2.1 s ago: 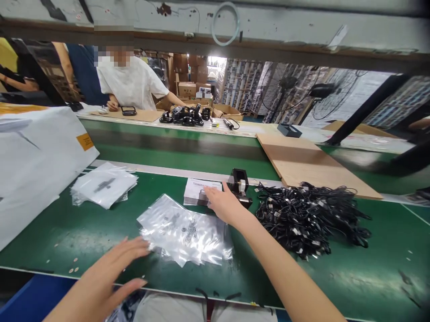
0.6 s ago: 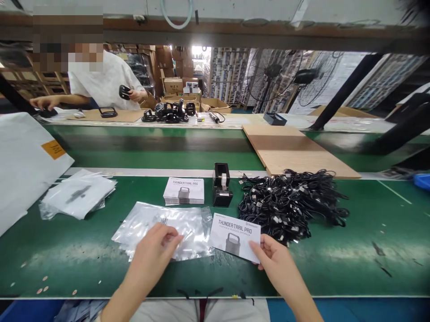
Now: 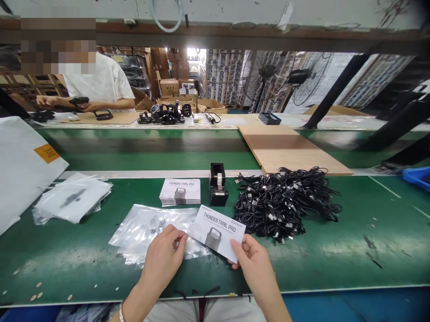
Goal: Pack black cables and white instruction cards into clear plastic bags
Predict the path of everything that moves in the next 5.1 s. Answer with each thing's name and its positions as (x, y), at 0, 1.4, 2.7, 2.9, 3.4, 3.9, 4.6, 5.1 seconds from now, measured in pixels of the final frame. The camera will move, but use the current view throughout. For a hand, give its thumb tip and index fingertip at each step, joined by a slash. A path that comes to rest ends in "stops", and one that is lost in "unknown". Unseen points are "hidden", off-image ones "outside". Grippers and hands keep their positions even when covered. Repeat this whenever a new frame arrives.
white instruction card: (218, 233) (177, 229) (172, 236) (174, 246) (193, 293) (199, 246) (194, 241) (195, 239)
clear plastic bag: (169, 233) (172, 230) (168, 234) (173, 241) (193, 273) (197, 240) (195, 237) (196, 234)
coiled black cable: hidden hidden hidden hidden hidden (195, 250) (189, 243) (193, 239)
left hand: (185, 234)/(186, 244) (195, 239)/(195, 248) (186, 228)/(186, 236) (161, 211)/(165, 216) (167, 244)/(192, 210) (189, 235)/(190, 221) (180, 214)/(182, 220) (186, 223)/(189, 227)
right hand: (230, 237)/(228, 240) (218, 218)/(218, 227) (190, 237)/(186, 250) (169, 224)/(175, 225) (181, 264)/(182, 266) (225, 238)/(228, 245) (213, 219)/(209, 224) (213, 222)/(205, 218)

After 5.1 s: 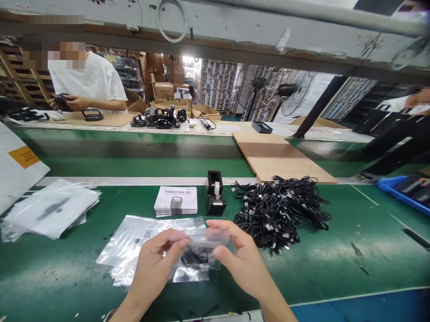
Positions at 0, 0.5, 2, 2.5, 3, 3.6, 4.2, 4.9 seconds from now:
white instruction card: (196, 256) (197, 256) (182, 248) hidden hidden hidden hidden hidden
clear plastic bag: (196, 250) (197, 254) (181, 245) hidden hidden hidden hidden hidden
coiled black cable: (194, 257) (194, 264) (180, 259) hidden hidden hidden hidden hidden
white instruction card: (176, 199) (176, 199) (176, 199) (173, 199) (155, 244) (231, 251) (223, 252) (221, 260)
clear plastic bag: (149, 240) (149, 240) (149, 240) (149, 240) (149, 240) (166, 244) (165, 246) (163, 247)
left hand: (186, 238)/(188, 242) (192, 235)/(191, 232) (171, 240)/(170, 254) unknown
right hand: (215, 238)/(206, 233) (225, 236)/(209, 239) (181, 247)/(193, 263) (182, 217)/(177, 203) (175, 241)/(170, 233) (243, 249)/(235, 245) (236, 253)/(229, 249) (234, 262)/(228, 258)

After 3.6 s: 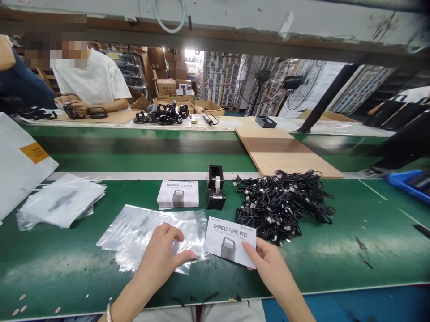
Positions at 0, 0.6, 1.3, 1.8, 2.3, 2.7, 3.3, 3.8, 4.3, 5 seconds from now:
white instruction card: (230, 241) (223, 243) (220, 250) (212, 270) (202, 257) (173, 237) (170, 236) (172, 235) (172, 237) (172, 227)
coiled black cable: hidden hidden hidden hidden hidden hidden (241, 184) (204, 259) (194, 245) (189, 226)
left hand: (193, 248)/(184, 243) (189, 243)/(188, 256) (188, 248)/(189, 257) (192, 258)/(190, 252) (195, 253)/(194, 259) (201, 251)/(200, 260) (195, 246)/(193, 256) (190, 242)/(189, 248) (188, 244)/(187, 250) (193, 242)/(193, 246)
right hand: (242, 240)/(235, 237) (235, 243)/(228, 240) (232, 251)/(228, 248) (223, 268)/(221, 281) (221, 257)/(226, 263) (197, 253)/(197, 262) (241, 172)/(243, 169) (211, 255)/(204, 260) (202, 253)/(198, 257) (197, 237)/(192, 241)

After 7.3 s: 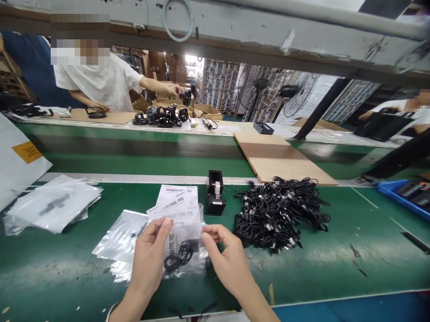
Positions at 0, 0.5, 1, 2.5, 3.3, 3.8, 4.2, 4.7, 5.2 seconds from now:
white instruction card: (181, 248) (181, 249) (189, 255) (183, 249) hidden hidden hidden hidden hidden
clear plastic bag: (183, 241) (182, 241) (189, 253) (184, 248) hidden hidden hidden hidden hidden
white instruction card: (173, 214) (173, 214) (173, 214) (173, 214) (173, 214) (176, 235) (174, 240) (187, 243) (207, 269)
white instruction card: (176, 202) (176, 202) (176, 202) (176, 202) (176, 202) (176, 202) (169, 215) (180, 191) (181, 193)
left hand: (171, 219)/(172, 219) (168, 219)/(171, 225) (168, 226)/(172, 221) (177, 229)/(178, 231) unknown
right hand: (205, 235)/(200, 236) (200, 234)/(200, 224) (209, 228)/(197, 227) (219, 220)/(221, 229) (181, 252)/(185, 243) (183, 222)/(182, 216) (185, 225)/(184, 223) (198, 231)/(197, 236) (218, 263)/(213, 252)

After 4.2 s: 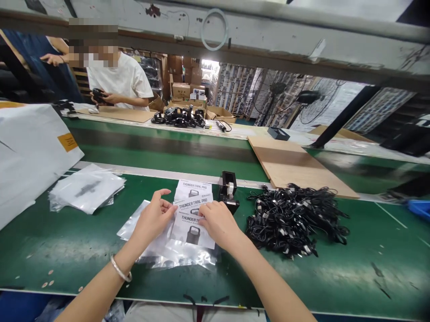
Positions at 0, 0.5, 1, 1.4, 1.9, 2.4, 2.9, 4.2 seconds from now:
white instruction card: (193, 231) (206, 235) (224, 264) (230, 256) (250, 251) (250, 250) (242, 254) (239, 253)
white instruction card: (193, 207) (199, 187) (202, 188) (202, 188) (202, 188) (202, 188) (206, 215) (195, 191)
clear plastic bag: (180, 246) (180, 246) (180, 246) (187, 234) (187, 234) (186, 235) (182, 238) (182, 238)
left hand: (178, 203)/(171, 191) (195, 184)/(196, 174) (205, 240)/(205, 229) (186, 230)/(179, 233) (214, 242)/(206, 237) (190, 234)/(182, 230) (199, 235)/(197, 244) (210, 190)/(208, 183)
right hand: (201, 219)/(201, 217) (216, 226)/(214, 230) (236, 256)/(229, 247) (241, 255)/(233, 254) (259, 251)/(251, 251) (261, 251)/(253, 250) (253, 253)/(244, 250) (251, 254)/(239, 248)

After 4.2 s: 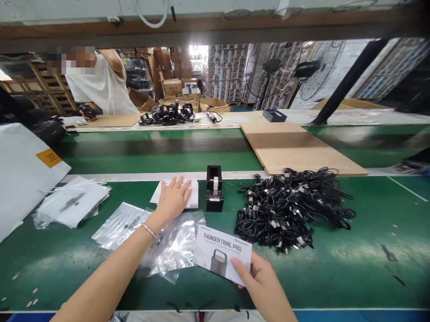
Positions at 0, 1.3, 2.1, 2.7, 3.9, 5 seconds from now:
white instruction card: (222, 255) (222, 255) (229, 267) (214, 274) (200, 260) (156, 247)
left hand: (192, 189)/(192, 182) (190, 190)/(191, 176) (179, 244)/(176, 262) (180, 248)/(183, 250) (184, 257)/(184, 255) (187, 250)/(186, 258)
right hand: (232, 256)/(225, 249) (232, 257)/(226, 250) (242, 274)/(237, 271) (221, 284)/(221, 284) (221, 255)/(224, 265) (235, 222)/(238, 222)

